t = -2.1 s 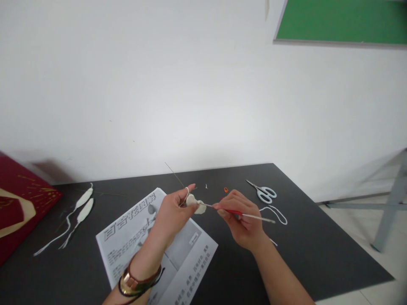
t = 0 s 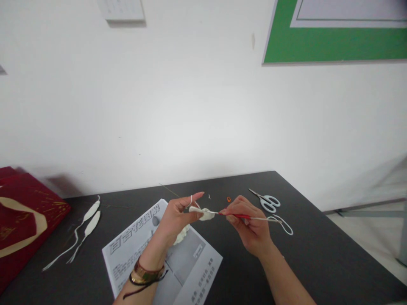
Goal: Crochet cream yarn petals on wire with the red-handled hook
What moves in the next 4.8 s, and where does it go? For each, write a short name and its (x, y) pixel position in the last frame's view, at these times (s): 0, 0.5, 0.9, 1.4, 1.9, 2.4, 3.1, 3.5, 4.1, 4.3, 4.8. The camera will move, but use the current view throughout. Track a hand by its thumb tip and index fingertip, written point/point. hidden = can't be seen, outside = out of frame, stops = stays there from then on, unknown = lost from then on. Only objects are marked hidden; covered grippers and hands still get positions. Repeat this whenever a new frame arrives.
red-handled crochet hook: (238, 216) (238, 201) (232, 199) (234, 201) (235, 200) (232, 201) (223, 202) (224, 207) (224, 209) (225, 207) (225, 202)
cream crocheted petal on wire: (202, 213) (206, 217) (207, 212) (206, 216) (206, 217) (206, 216) (205, 212) (213, 220) (213, 229) (209, 226) (205, 211)
left hand: (203, 213)/(205, 200) (208, 218)/(209, 201) (208, 212)/(208, 198) (206, 212)/(209, 199) (206, 214)/(209, 200) (208, 212)/(210, 197) (210, 212)/(211, 198) (198, 223)/(204, 219) (196, 220)/(208, 213) (211, 241)/(213, 195) (210, 209)/(201, 183)
right hand: (228, 216)/(223, 214) (236, 197)/(231, 202) (231, 193)/(228, 199) (233, 194)/(230, 199) (234, 194)/(232, 200) (230, 194)/(227, 200) (223, 198)/(218, 200) (224, 199)/(224, 205) (223, 201)/(224, 209) (223, 199)/(222, 206) (224, 197)/(221, 201)

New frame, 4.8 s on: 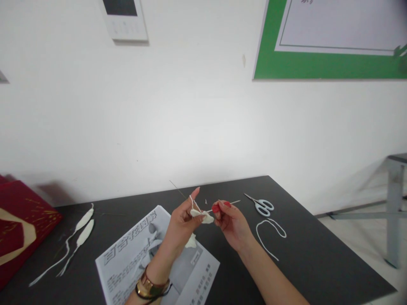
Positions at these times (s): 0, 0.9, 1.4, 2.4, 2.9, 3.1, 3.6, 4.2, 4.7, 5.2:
red-handled crochet hook: (221, 207) (218, 208) (216, 210) (220, 231) (222, 207) (215, 209) (220, 208) (227, 227) (226, 214) (228, 215)
cream crocheted petal on wire: (202, 216) (200, 211) (202, 217) (198, 211) (197, 212) (196, 211) (197, 213) (194, 213) (192, 215) (190, 221)
left hand: (206, 214)/(197, 188) (203, 213)/(195, 194) (205, 217)/(207, 215) (200, 209)/(178, 187) (201, 209)/(177, 185) (199, 211)/(170, 188) (200, 213)/(174, 188) (196, 210)/(185, 185) (192, 213)/(181, 184) (191, 219)/(187, 186)
right hand: (220, 201)/(217, 205) (218, 203)/(216, 204) (217, 206)/(215, 207) (213, 228)/(207, 221) (222, 204)/(218, 206) (217, 206)/(213, 206) (219, 205)/(215, 207) (216, 222)/(212, 217) (223, 214)/(219, 212) (227, 215)/(221, 213)

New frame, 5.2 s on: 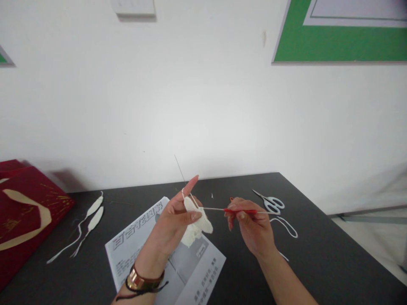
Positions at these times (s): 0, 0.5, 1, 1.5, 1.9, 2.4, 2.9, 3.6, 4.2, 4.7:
red-handled crochet hook: (240, 212) (244, 212) (231, 203) (235, 205) (238, 220) (241, 209) (243, 213) (239, 205) stops
cream crocheted petal on wire: (198, 215) (198, 223) (206, 210) (208, 207) (204, 206) (200, 216) (196, 226) (204, 221) (201, 225) (200, 226)
left hand: (200, 213)/(195, 179) (200, 224)/(205, 189) (210, 212)/(207, 185) (209, 206)/(206, 185) (208, 206)/(204, 184) (202, 216)/(203, 188) (195, 229)/(210, 201) (206, 223)/(210, 201) (205, 222)/(212, 207) (205, 221)/(211, 207)
right hand: (239, 212)/(233, 209) (244, 213)/(239, 213) (232, 198)/(226, 198) (232, 202)/(226, 200) (226, 217)/(223, 211) (240, 209)/(235, 207) (243, 213)/(237, 214) (237, 201)/(233, 203) (239, 202)/(237, 205) (239, 203)/(236, 207)

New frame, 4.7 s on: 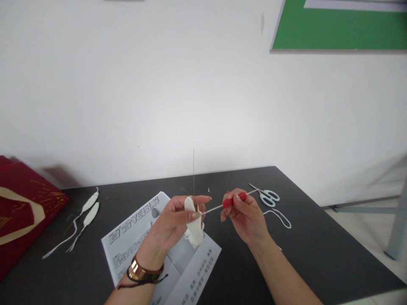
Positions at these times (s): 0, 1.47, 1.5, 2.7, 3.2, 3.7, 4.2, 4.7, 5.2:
red-handled crochet hook: (234, 200) (224, 199) (224, 199) stops
cream crocheted petal on wire: (194, 219) (205, 209) (204, 208) (206, 213) (202, 221) (202, 221) stops
left hand: (199, 214)/(206, 200) (209, 211)/(211, 194) (209, 210)/(211, 194) (207, 209)/(210, 196) (204, 214)/(209, 199) (203, 215)/(210, 201) (202, 217)/(210, 202) (203, 215)/(211, 202) (201, 212)/(214, 200)
right hand: (234, 196)/(231, 200) (225, 194)/(219, 196) (225, 193)/(220, 196) (227, 193)/(223, 195) (228, 193)/(224, 197) stops

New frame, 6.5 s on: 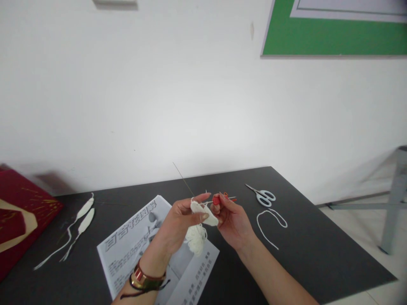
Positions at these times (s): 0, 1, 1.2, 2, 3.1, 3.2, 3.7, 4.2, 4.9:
red-handled crochet hook: (219, 200) (226, 199) (226, 198) (227, 198) (228, 199) (227, 198) (221, 200) stops
cream crocheted petal on wire: (204, 213) (201, 218) (201, 218) (200, 218) (198, 219) (199, 219) (204, 213) (204, 209) (200, 207)
left hand: (209, 215)/(208, 197) (204, 212)/(207, 199) (203, 213)/(206, 198) (202, 212)/(206, 199) (201, 212)/(206, 200) (202, 211)/(206, 199) (207, 212)/(209, 197) (207, 209)/(206, 190) (205, 204)/(198, 183)
right hand: (220, 195)/(217, 196) (227, 193)/(224, 197) (226, 193)/(224, 197) (227, 193)/(225, 197) (228, 192)/(226, 197) (228, 193)/(226, 197) (223, 195)/(218, 196) stops

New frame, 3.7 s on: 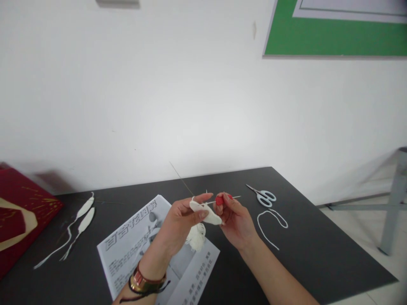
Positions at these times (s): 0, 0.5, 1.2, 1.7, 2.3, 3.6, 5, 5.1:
red-handled crochet hook: (222, 200) (221, 199) (222, 197) (225, 196) (223, 198) (237, 202) (230, 200) (229, 202)
cream crocheted petal on wire: (205, 213) (205, 209) (201, 207) (201, 204) (199, 202) (207, 229) (224, 219) (224, 220)
left hand: (209, 212)/(210, 197) (208, 210)/(207, 190) (206, 204)/(199, 183) (204, 203)/(201, 187) (202, 203)/(200, 189) (206, 224)/(212, 208) (197, 219)/(189, 235) (196, 221)/(183, 236)
right hand: (224, 195)/(219, 196) (222, 195)/(218, 195) (222, 193)/(218, 194) (223, 194)/(218, 194) (222, 196)/(217, 195) (235, 198)/(232, 205) (228, 193)/(230, 200) (228, 193)/(230, 201)

